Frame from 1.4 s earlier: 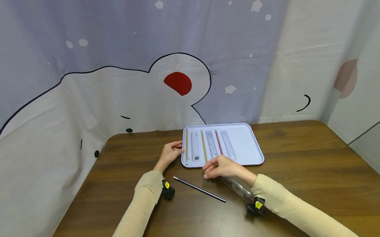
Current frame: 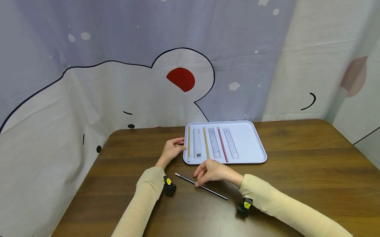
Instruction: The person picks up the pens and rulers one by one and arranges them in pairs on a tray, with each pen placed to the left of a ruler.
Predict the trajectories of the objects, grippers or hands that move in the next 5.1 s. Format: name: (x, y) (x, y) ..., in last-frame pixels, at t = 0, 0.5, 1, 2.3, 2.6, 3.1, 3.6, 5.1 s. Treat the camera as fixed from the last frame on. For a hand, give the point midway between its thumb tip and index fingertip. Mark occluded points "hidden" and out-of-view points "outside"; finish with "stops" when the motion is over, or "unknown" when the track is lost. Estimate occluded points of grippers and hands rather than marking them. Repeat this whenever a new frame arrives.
dark blue pencil: (201, 187) (201, 187) (202, 187) (202, 186) (202, 186) (203, 186) (206, 187) (214, 178)
right hand: (194, 180) (194, 182) (195, 184) (195, 184) (195, 184) (196, 183) (200, 183) (207, 173)

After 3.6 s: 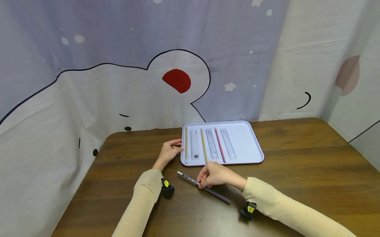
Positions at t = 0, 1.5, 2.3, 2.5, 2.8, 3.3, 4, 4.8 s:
dark blue pencil: (204, 188) (212, 179) (218, 171) (220, 170) (223, 167) (226, 162) (230, 158) (234, 154)
right hand: (197, 184) (205, 174) (211, 166) (213, 164) (216, 161) (220, 157) (224, 153) (227, 148)

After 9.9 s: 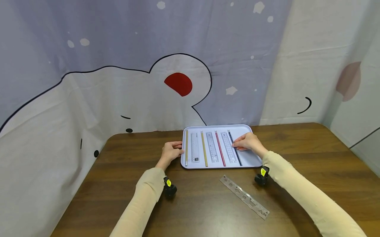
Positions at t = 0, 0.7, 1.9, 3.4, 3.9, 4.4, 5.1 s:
right hand: (231, 144) (231, 144) (234, 149) (235, 171) (235, 178) (237, 184) (235, 188)

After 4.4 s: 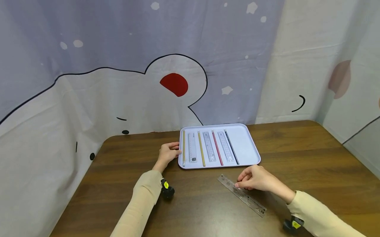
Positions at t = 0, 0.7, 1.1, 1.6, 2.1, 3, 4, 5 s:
clear patterned plastic ruler: (242, 194) (242, 194) (241, 193) (243, 193) (245, 192) (247, 189) (246, 177) (249, 159)
right hand: (235, 183) (233, 187) (233, 188) (234, 188) (236, 187) (241, 180) (243, 168) (245, 152)

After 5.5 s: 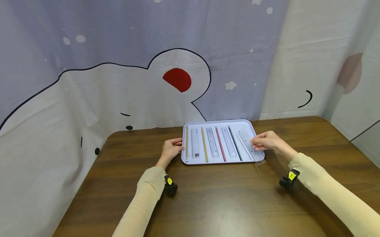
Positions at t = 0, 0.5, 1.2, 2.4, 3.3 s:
clear patterned plastic ruler: (251, 147) (248, 144) (245, 143) (244, 142) hidden

